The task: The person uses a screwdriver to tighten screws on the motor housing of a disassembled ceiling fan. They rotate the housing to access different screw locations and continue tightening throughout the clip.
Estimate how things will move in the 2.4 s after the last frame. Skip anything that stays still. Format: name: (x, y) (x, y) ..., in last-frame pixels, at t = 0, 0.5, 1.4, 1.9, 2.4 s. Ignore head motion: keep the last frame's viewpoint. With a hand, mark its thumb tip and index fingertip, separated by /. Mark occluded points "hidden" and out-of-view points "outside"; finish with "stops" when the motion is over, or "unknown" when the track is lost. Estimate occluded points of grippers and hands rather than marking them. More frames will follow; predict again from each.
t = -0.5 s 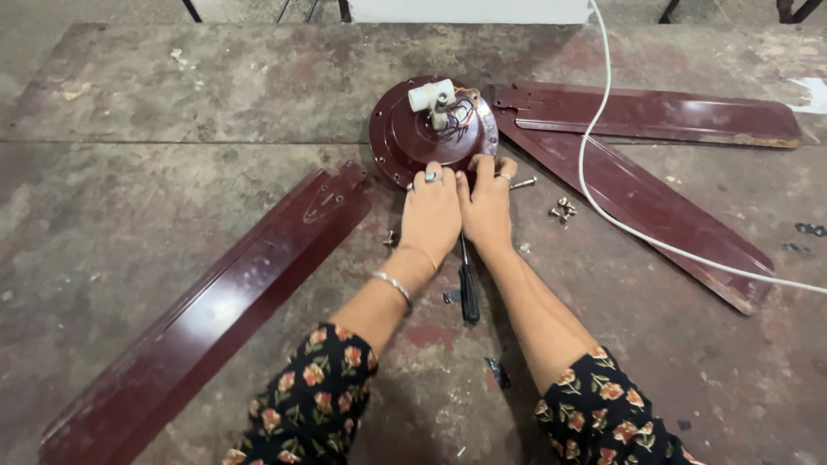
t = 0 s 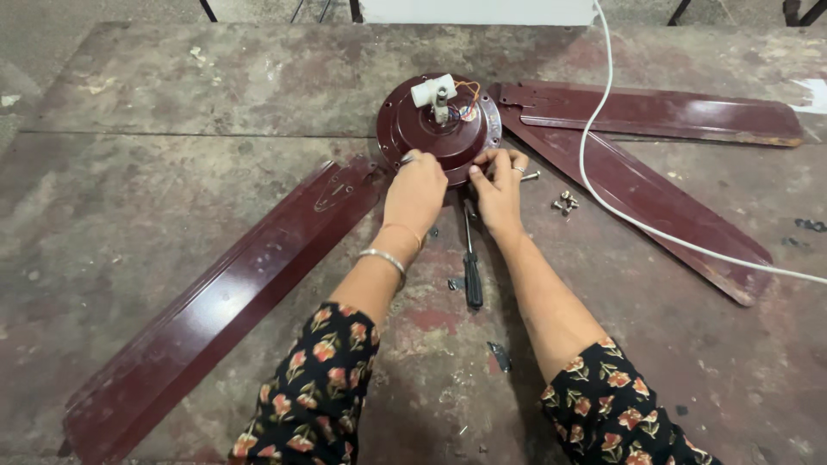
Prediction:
round maroon ceiling fan motor housing: (438, 128) (436, 127) (439, 130) (436, 123) (444, 111)
left hand: (436, 169)/(429, 170) (452, 182)/(448, 177) (424, 194)/(406, 166) (410, 171)/(379, 148) (437, 177)/(394, 124)
right hand: (473, 170)/(481, 161) (480, 168)/(485, 155) (480, 167)/(486, 154) (478, 161)/(494, 130) (461, 162)/(470, 133)

